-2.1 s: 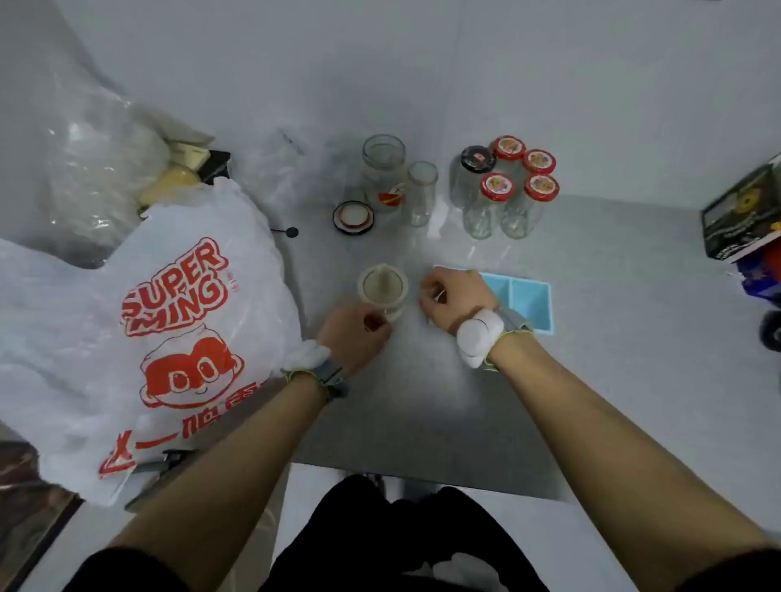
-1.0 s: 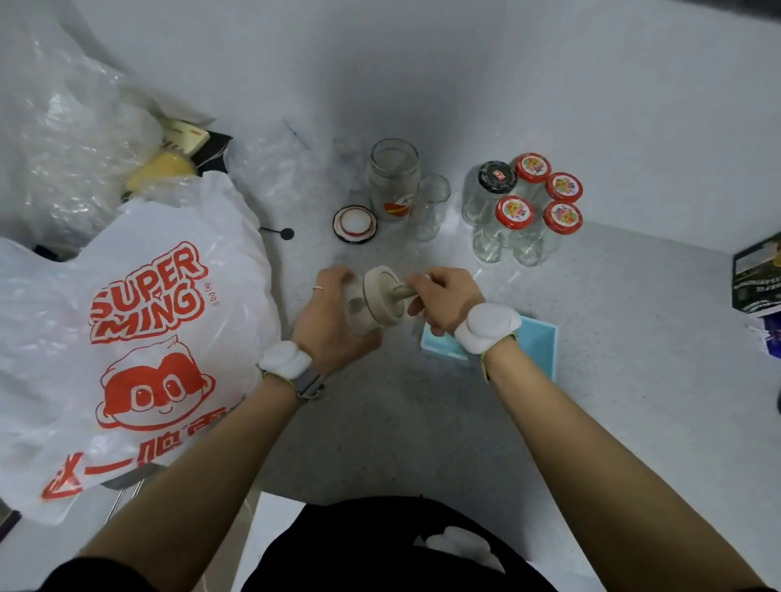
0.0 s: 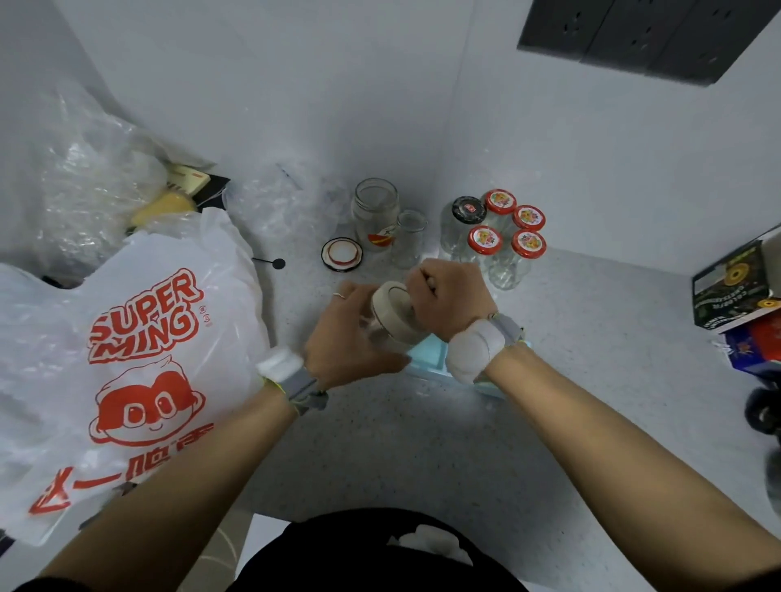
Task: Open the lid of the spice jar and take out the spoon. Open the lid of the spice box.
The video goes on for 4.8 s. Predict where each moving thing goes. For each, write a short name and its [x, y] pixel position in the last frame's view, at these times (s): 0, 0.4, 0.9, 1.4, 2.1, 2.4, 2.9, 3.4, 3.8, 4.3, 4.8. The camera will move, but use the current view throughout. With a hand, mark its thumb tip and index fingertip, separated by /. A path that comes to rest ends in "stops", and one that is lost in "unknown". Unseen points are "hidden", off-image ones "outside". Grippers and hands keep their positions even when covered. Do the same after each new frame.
glass spice jar with beige rim: [388, 319] [389, 324] [379, 339] [368, 330] [374, 334] [365, 335] [368, 336] [373, 346] [392, 355] stops
beige jar lid with attached spoon: [404, 308] [404, 314] [395, 327] [397, 311] [413, 311] [410, 327] [412, 329] [423, 324] [491, 336] [577, 391] [562, 395]
left hand: [408, 356]/[390, 293] [410, 363]/[391, 299] [382, 377]/[395, 314] [391, 370]/[377, 304] [401, 367]/[384, 315] [393, 367]/[373, 318] [394, 362]/[372, 319] [393, 370]/[367, 325] [434, 365]/[426, 321] [501, 379]/[501, 355] [500, 380]/[502, 361]
right hand: [411, 267]/[429, 299] [414, 279]/[433, 307] [402, 297]/[423, 319] [402, 295]/[405, 287] [430, 289]/[429, 301] [419, 324]/[417, 331] [420, 335]/[415, 333] [430, 334]/[428, 330] [485, 345]/[488, 343] [554, 396]/[568, 403] [548, 399]/[561, 401]

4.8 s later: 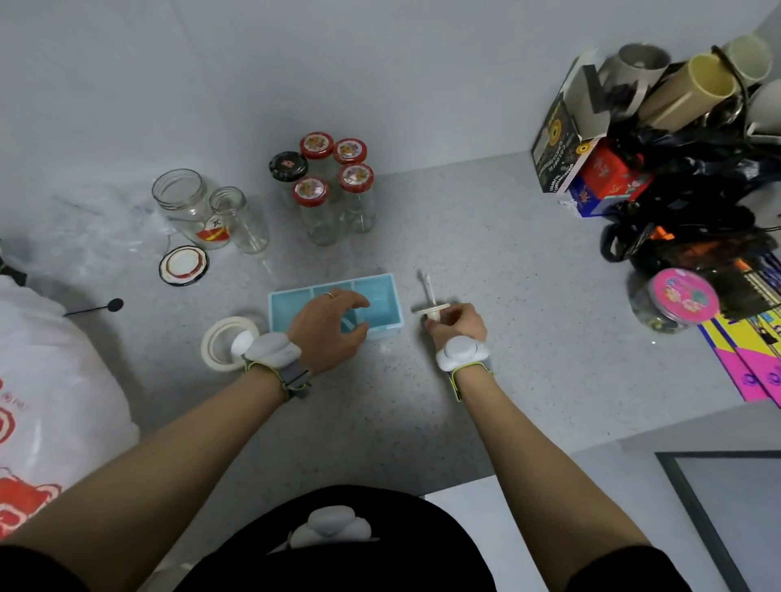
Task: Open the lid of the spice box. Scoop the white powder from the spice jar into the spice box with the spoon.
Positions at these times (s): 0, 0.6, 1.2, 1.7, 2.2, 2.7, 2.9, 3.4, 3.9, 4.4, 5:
glass spice jar with beige rim: [227, 344] [227, 344] [227, 344] [227, 344] [227, 344] [205, 352] [204, 352] [208, 349] [205, 353] stops
beige jar lid with attached spoon: [432, 309] [399, 311] stops
blue spice box with flip lids: [342, 309] [327, 315] [315, 311] [308, 309] [293, 321] [259, 339] stops
small white plastic spoon: hidden hidden hidden [338, 323] [338, 323] [330, 328] [331, 328] [334, 329] [327, 310] [293, 316] [293, 324]
left hand: [366, 323]/[364, 303] [311, 344]/[297, 305] [301, 327]/[298, 295] [285, 280]/[283, 284] [268, 309]/[254, 281] [264, 354]/[201, 321] [263, 353]/[225, 328] [266, 353]/[222, 323] [267, 354]/[223, 325] stops
right hand: [428, 317]/[442, 314] [335, 339]/[338, 291] [325, 329]/[335, 296] [335, 272]/[346, 277] [340, 302]/[354, 297] [335, 319]/[351, 317] [341, 324]/[351, 323] [342, 336]/[354, 334] [337, 298]/[340, 308] [306, 309]/[306, 311] [302, 312]/[305, 311]

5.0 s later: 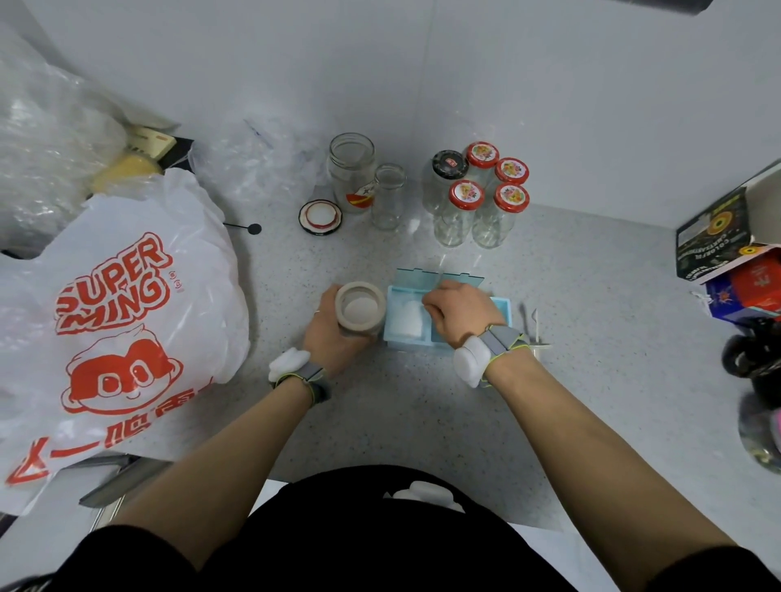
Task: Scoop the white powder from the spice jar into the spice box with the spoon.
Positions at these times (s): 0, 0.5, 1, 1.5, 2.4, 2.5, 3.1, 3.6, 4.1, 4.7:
small white plastic spoon: [414, 309] [422, 321] [422, 312] [367, 293] [414, 321] [413, 323] [422, 316] [394, 284] [382, 289] [417, 315]
right hand: [429, 302]/[426, 301] [441, 317]/[434, 317] [446, 307]/[441, 310] [391, 285]/[386, 291] [421, 316]/[418, 320] [423, 318]/[419, 326] [444, 313]/[442, 317] [424, 278]/[420, 283] [409, 287]/[402, 289] [430, 316]/[422, 325]

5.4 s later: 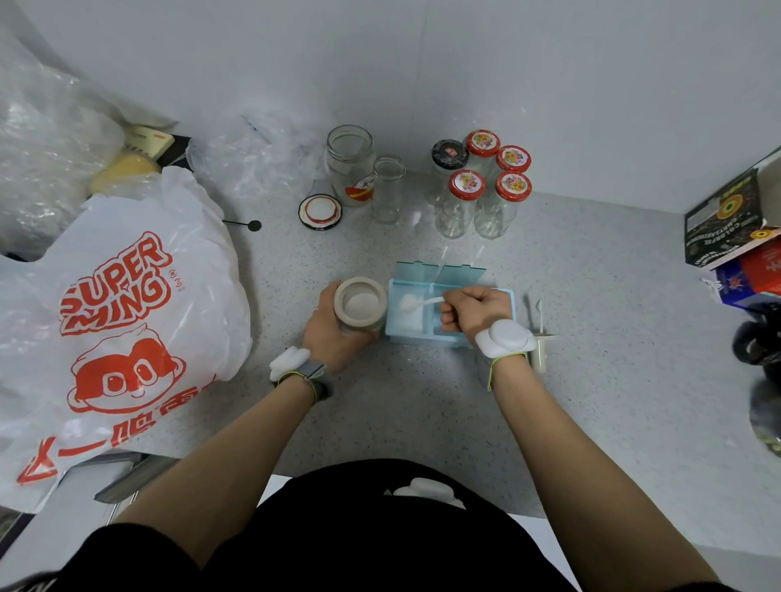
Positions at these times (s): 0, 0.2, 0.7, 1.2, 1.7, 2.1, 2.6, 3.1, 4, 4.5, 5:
small white plastic spoon: [420, 303] [413, 287] [370, 298] [423, 299] [425, 309] [423, 304] [372, 289] [406, 283] [422, 310] [395, 282] [393, 284]
right hand: [446, 297]/[443, 302] [444, 280]/[439, 286] [388, 293]/[384, 297] [433, 295]/[427, 303] [445, 308]/[440, 311] [447, 300]/[442, 304] [397, 280]/[392, 288] [431, 279]/[425, 283] [444, 309]/[437, 312] [427, 276]/[419, 279] [416, 283]/[411, 284]

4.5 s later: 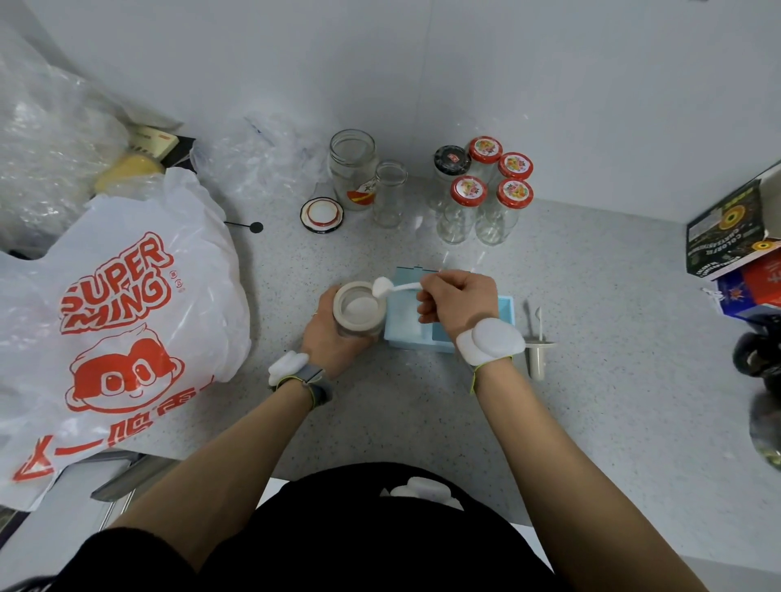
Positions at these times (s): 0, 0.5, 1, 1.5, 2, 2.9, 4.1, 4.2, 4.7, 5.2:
small white plastic spoon: [394, 287] [393, 290] [415, 326] [422, 316] [386, 288] [416, 319] [371, 296] [369, 302] [418, 309] [421, 319]
right hand: [427, 282]/[419, 285] [416, 288]/[411, 290] [429, 324]/[420, 334] [441, 315]/[437, 318] [418, 283]/[411, 286] [425, 316]/[420, 323] [384, 295]/[382, 297] [380, 302]/[378, 302] [428, 308]/[427, 315] [442, 318]/[435, 319]

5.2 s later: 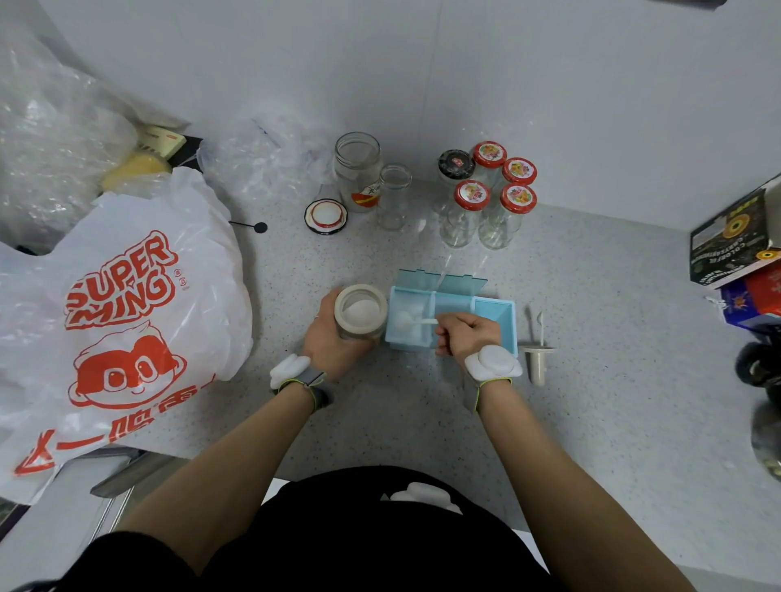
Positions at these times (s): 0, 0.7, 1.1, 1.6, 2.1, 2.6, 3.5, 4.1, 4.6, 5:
small white plastic spoon: [422, 321] [413, 304] [373, 307] [421, 306] [423, 325] [424, 319] [384, 290] [409, 325] [426, 319] [416, 306]
right hand: [443, 320]/[436, 322] [442, 300]/[437, 306] [390, 304]/[386, 304] [436, 305]/[431, 306] [439, 320]/[429, 329] [447, 315]/[439, 319] [411, 286]/[406, 290] [417, 321]/[414, 325] [449, 315]/[438, 321] [448, 301]/[440, 308]

